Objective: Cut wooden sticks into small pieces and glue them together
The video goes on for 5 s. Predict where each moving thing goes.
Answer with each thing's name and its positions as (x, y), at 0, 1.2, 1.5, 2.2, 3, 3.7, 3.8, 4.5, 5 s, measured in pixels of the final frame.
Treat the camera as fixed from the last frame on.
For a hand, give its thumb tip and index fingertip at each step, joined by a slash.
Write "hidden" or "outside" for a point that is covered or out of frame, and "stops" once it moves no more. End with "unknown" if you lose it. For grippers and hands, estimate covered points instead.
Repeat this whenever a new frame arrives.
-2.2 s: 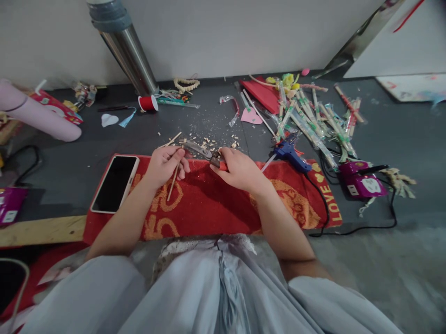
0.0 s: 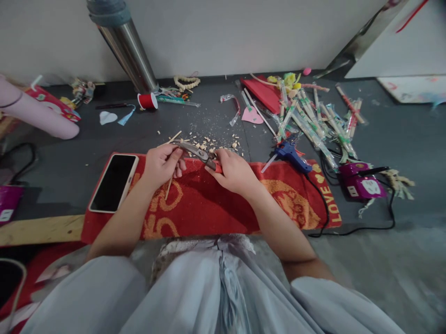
red-handled metal shears: (208, 160) (211, 158) (219, 153) (229, 142) (233, 143) (239, 136) (240, 135) (242, 133) (243, 133)
long wooden stick: (171, 176) (171, 178) (179, 168) (192, 147) (197, 144) (202, 138) (202, 137) (204, 135) (205, 134)
left hand: (184, 148)/(186, 157) (188, 146)/(188, 157) (184, 144)/(187, 156) (146, 123)/(158, 138) (176, 163)/(176, 167) (180, 166)/(180, 165) stops
right hand: (206, 167)/(213, 160) (209, 165)/(215, 161) (215, 161)/(220, 155) (225, 151)/(231, 147) (228, 149)/(236, 150) (234, 143)/(240, 149) (235, 142)/(242, 149) (238, 139)/(240, 144) (238, 139)/(240, 145)

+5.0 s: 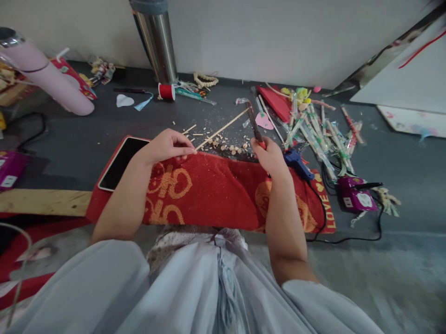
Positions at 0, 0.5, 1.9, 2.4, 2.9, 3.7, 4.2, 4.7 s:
red-handled metal shears: (257, 134) (257, 133) (266, 131) (265, 128) (250, 140) (232, 153) stops
long wooden stick: (222, 129) (222, 130) (227, 127) (228, 122) (211, 145) (194, 165) stops
left hand: (195, 152)/(194, 155) (194, 154)/(194, 157) (189, 155)/(189, 159) (194, 144)/(194, 151) (198, 156)/(196, 165) (207, 159)/(201, 165) (177, 133)/(176, 143) (173, 140)/(170, 141)
right hand: (252, 139)/(252, 145) (252, 140)/(252, 146) (255, 138)/(254, 139) (255, 134)/(254, 141) (243, 145)/(243, 147) (226, 160)/(228, 151) (227, 161)/(232, 160) (226, 161)/(232, 159)

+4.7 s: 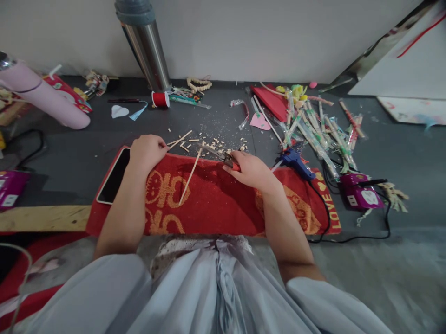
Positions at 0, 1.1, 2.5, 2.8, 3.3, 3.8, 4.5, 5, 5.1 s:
short wooden stick: (179, 141) (192, 131) (184, 124) (179, 126) (177, 142) stops
left hand: (170, 148)/(166, 150) (174, 144)/(173, 145) (189, 141)/(188, 144) (182, 141)/(180, 146) (176, 154)/(170, 156) (192, 154)/(191, 168) (200, 152)/(190, 162) (199, 152)/(195, 165) (199, 152)/(195, 166)
right hand: (223, 167)/(229, 164) (222, 166)/(230, 163) (223, 167)/(229, 165) (223, 166)/(229, 164) (223, 166)/(229, 164) (221, 165)/(229, 163) (221, 162)/(227, 158) (222, 164)/(225, 154) (222, 165)/(225, 155)

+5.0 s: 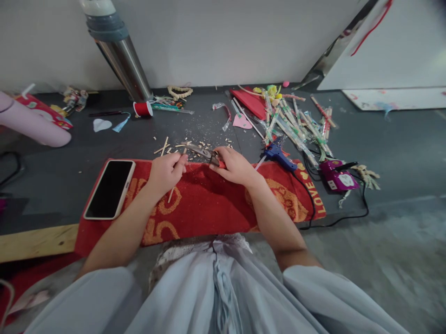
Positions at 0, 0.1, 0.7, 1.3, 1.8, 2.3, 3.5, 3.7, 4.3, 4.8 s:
left hand: (185, 157)/(182, 170) (185, 157)/(183, 171) (185, 159)/(182, 173) (186, 158)/(181, 171) (186, 157)/(186, 162) (186, 159)/(183, 170) (183, 158)/(183, 171) (183, 158)/(182, 171) (185, 156)/(183, 166) (184, 156)/(183, 164)

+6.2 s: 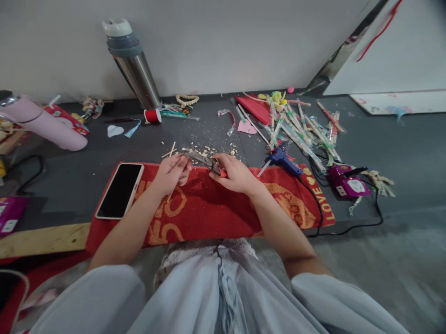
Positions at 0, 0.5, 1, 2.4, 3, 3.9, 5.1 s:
red-handled metal shears: (214, 165) (214, 164) (219, 157) (247, 133) (248, 133) hidden (151, 185)
long wooden stick: (177, 181) (177, 182) (162, 166) (139, 166) (146, 170) (163, 172) hidden
left hand: (189, 156)/(186, 169) (191, 153)/(191, 165) (168, 140)/(169, 150) (163, 158)/(168, 150) (166, 157)/(170, 150) (182, 160)/(187, 157) (152, 174)/(152, 179)
right hand: (210, 174)/(210, 162) (211, 172)/(213, 160) (216, 163)/(220, 156) (242, 139)/(235, 142) (240, 138)/(237, 142) unknown

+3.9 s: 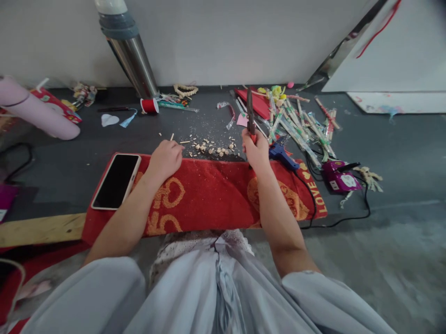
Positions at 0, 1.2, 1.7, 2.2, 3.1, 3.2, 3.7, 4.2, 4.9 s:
red-handled metal shears: hidden (150, 173) (99, 162) (65, 155) (69, 154) stops
blue hot glue gun: (282, 154) (282, 154) (282, 154) (282, 154) (278, 151) (278, 149) (292, 137) (297, 140) (306, 145)
left hand: (181, 151)/(185, 149) (150, 164)/(150, 169) unknown

